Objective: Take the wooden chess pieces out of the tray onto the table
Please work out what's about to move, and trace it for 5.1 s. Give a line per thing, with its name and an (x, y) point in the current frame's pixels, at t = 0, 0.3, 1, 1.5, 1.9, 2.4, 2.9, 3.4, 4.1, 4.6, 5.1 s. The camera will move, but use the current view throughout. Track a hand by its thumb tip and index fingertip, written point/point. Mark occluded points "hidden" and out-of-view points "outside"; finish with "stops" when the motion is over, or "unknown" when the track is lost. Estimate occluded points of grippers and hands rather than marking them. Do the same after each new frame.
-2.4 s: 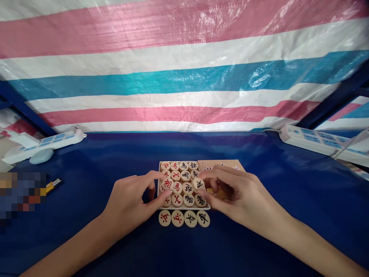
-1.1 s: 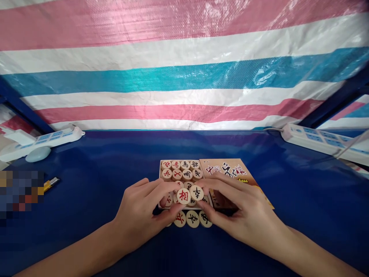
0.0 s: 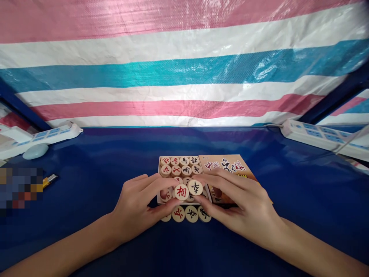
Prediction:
wooden chess piece with black 卒: (195, 187) (194, 190) (196, 193) (196, 193) (196, 193) (196, 193) (196, 193) (196, 194) (196, 195) stops
right hand: (202, 195)/(197, 180) (202, 199)/(195, 183) (203, 203)/(196, 184) (204, 203)/(195, 185) (203, 202)/(197, 184) (204, 202)/(196, 186) (203, 202)/(197, 185) (203, 202)/(196, 186) (203, 203)/(196, 186) (205, 203)/(198, 189) (205, 204)/(198, 189)

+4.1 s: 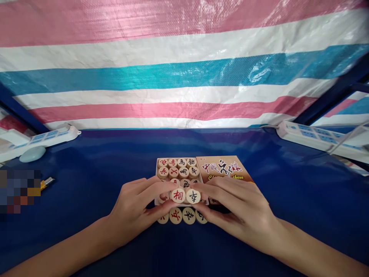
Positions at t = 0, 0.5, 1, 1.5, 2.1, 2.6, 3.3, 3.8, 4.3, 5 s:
wooden chess piece with red 相: (178, 195) (178, 197) (178, 198) (162, 194) (147, 218) (149, 217) stops
wooden chess piece with black 卒: (193, 196) (193, 197) (193, 198) (210, 201) (216, 219) (215, 217) (215, 220) stops
wooden chess piece with red 馬: (175, 183) (175, 183) (175, 183) (175, 183) (175, 183) (175, 183) (175, 183) (175, 184) (176, 187) (176, 190)
wooden chess piece with black 炮: (185, 184) (185, 184) (185, 184) (185, 184) (185, 184) (185, 184) (185, 184) (186, 185) (190, 189) (189, 190)
left hand: (172, 200)/(176, 189) (173, 204)/(176, 191) (174, 203)/(177, 190) (156, 203)/(159, 188) (146, 229)/(140, 211) (144, 230)/(139, 215) (158, 192)/(161, 183) (170, 189)/(172, 182) (168, 193)/(173, 182) (169, 196)/(175, 184)
right hand: (200, 204)/(193, 187) (202, 204)/(195, 191) (202, 205)/(194, 191) (220, 215)/(215, 196) (235, 239)/(229, 213) (246, 244)/(224, 229) (213, 202)/(204, 193) (193, 191)/(188, 180) (198, 198)/(191, 181) (198, 200)/(190, 184)

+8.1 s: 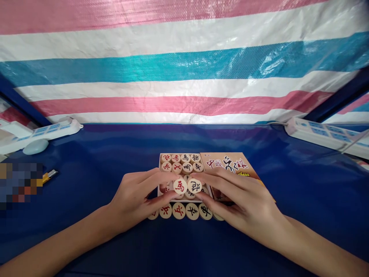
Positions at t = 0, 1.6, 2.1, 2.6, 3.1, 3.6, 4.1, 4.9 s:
wooden chess piece with red 馬: (180, 186) hidden hidden (178, 230) stops
wooden chess piece with black 炮: (194, 185) hidden hidden (195, 232) stops
wooden chess piece with red 兵: (167, 167) (167, 167) (167, 167) (167, 167) (167, 167) (166, 168) (170, 172) (180, 196)
wooden chess piece with black 卒: (198, 167) (198, 167) (198, 167) (198, 167) (198, 167) (197, 168) (197, 175) (195, 198)

